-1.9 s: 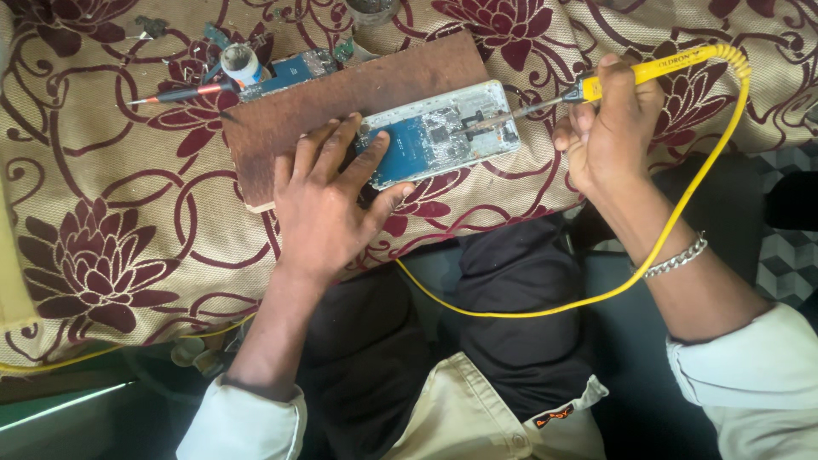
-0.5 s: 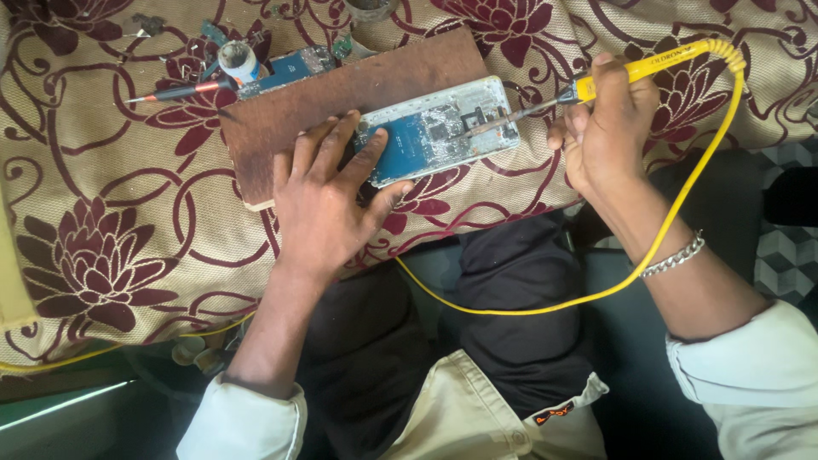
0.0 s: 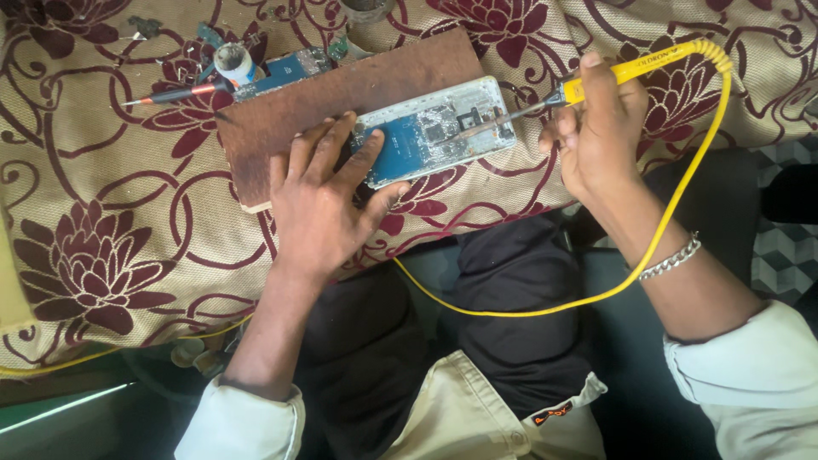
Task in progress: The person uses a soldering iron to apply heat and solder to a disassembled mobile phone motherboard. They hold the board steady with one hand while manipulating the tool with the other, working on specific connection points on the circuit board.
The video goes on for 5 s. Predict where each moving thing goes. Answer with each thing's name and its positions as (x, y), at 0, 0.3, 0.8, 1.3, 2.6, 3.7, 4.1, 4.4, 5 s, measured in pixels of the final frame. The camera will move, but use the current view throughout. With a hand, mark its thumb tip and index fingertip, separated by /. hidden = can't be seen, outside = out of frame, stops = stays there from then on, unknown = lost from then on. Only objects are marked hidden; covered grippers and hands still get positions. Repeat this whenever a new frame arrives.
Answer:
right hand: (596, 52)/(587, 82) (607, 51)/(593, 75) (596, 51)/(591, 76) (586, 54)/(584, 79) (596, 52)/(576, 81) (620, 49)/(588, 81) (624, 52)/(592, 85) (611, 53)/(588, 82) (600, 59)/(583, 82)

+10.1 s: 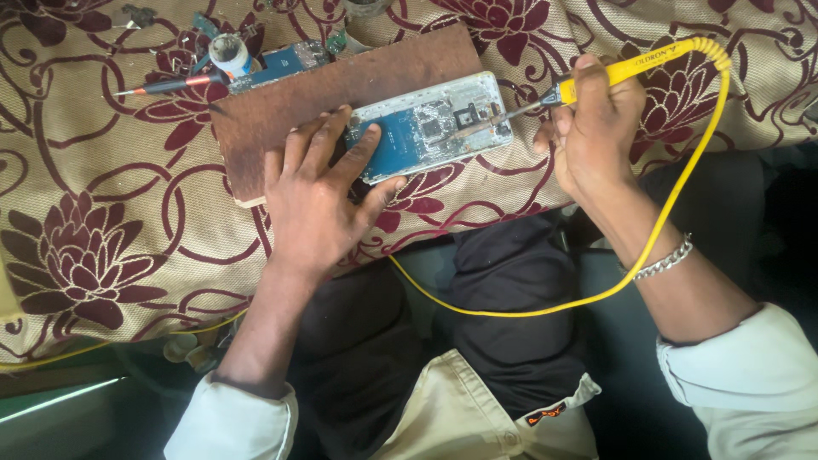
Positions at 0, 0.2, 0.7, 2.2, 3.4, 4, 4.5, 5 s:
yellow soldering iron: (571, 91) (572, 89) (572, 90) (571, 75) (574, 76) (578, 79) (591, 84) (586, 88)
right hand: (587, 59)/(583, 78) (586, 60)/(585, 78) (587, 59)/(580, 78) (599, 47)/(574, 80) (603, 47)/(583, 79) (609, 47)/(580, 84) (626, 45)/(600, 76) (624, 51)/(598, 81)

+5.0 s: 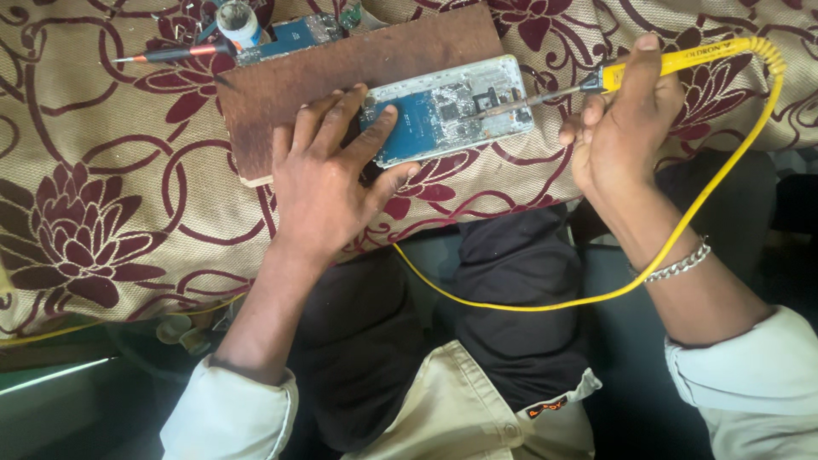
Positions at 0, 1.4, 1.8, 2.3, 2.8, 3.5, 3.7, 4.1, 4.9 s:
yellow soldering iron: (615, 77) (599, 83) (606, 74) (597, 69) (596, 70) (595, 69) (597, 68) (599, 70) (614, 71)
right hand: (661, 38)/(628, 70) (630, 48)/(613, 76) (638, 41)/(610, 73) (632, 40)/(602, 71) (632, 40)/(601, 69) (635, 40)/(602, 68) (636, 41)/(603, 68) (639, 40)/(608, 70) (647, 33)/(623, 65)

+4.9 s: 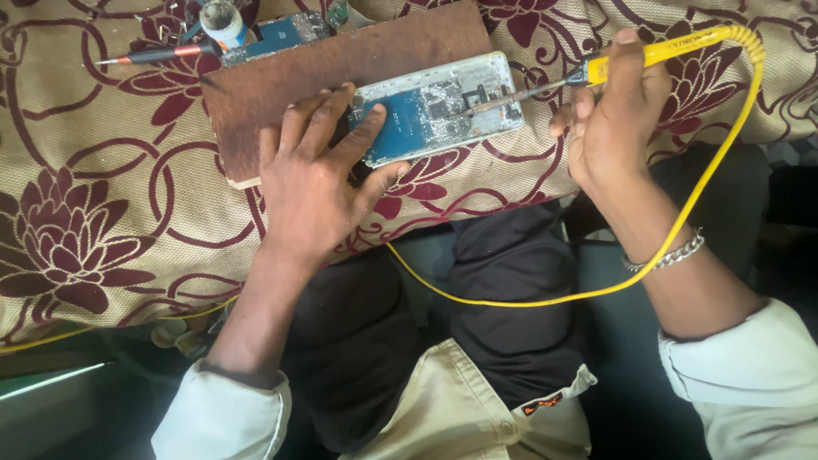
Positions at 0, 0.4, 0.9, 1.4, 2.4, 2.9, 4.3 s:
right hand: (632, 31)/(610, 63) (623, 30)/(602, 63) (622, 32)/(600, 61) (637, 28)/(603, 70) (632, 28)/(598, 67) (632, 28)/(602, 68) (657, 28)/(611, 63)

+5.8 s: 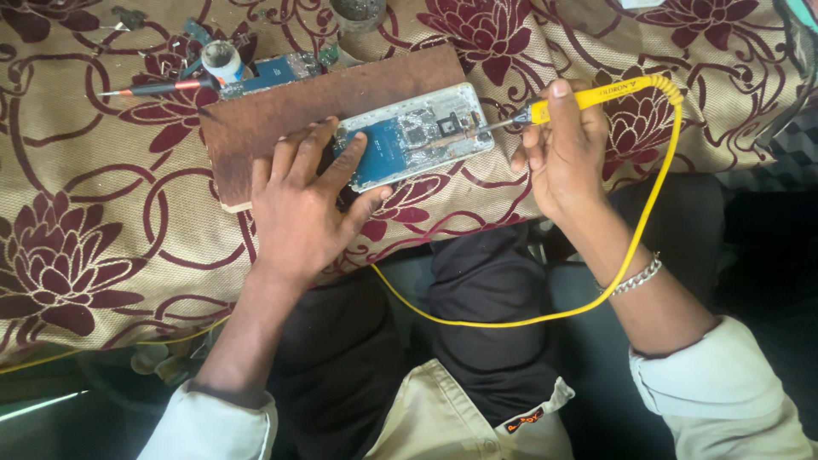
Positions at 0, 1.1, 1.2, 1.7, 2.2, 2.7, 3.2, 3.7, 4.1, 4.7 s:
yellow soldering iron: (543, 111) (549, 112) (550, 112) (551, 112) (548, 113) (548, 113) (550, 112) (549, 113) (574, 106) (570, 114)
left hand: (383, 195)/(357, 139) (383, 195)/(357, 139) (383, 196)/(357, 139) (383, 196)/(356, 139) (382, 198)/(355, 140) (382, 198)/(354, 140) (382, 197)/(356, 140) (381, 198)/(354, 141) (379, 201)/(332, 122) (373, 201)/(336, 138)
right hand: (566, 83)/(553, 98) (575, 82)/(549, 105) (576, 83)/(550, 105) (576, 82)/(550, 103) (574, 82)/(548, 102) (576, 83)/(548, 105) (577, 82)/(550, 103) (576, 83)/(549, 103) (613, 74)/(570, 99) (610, 81)/(565, 99)

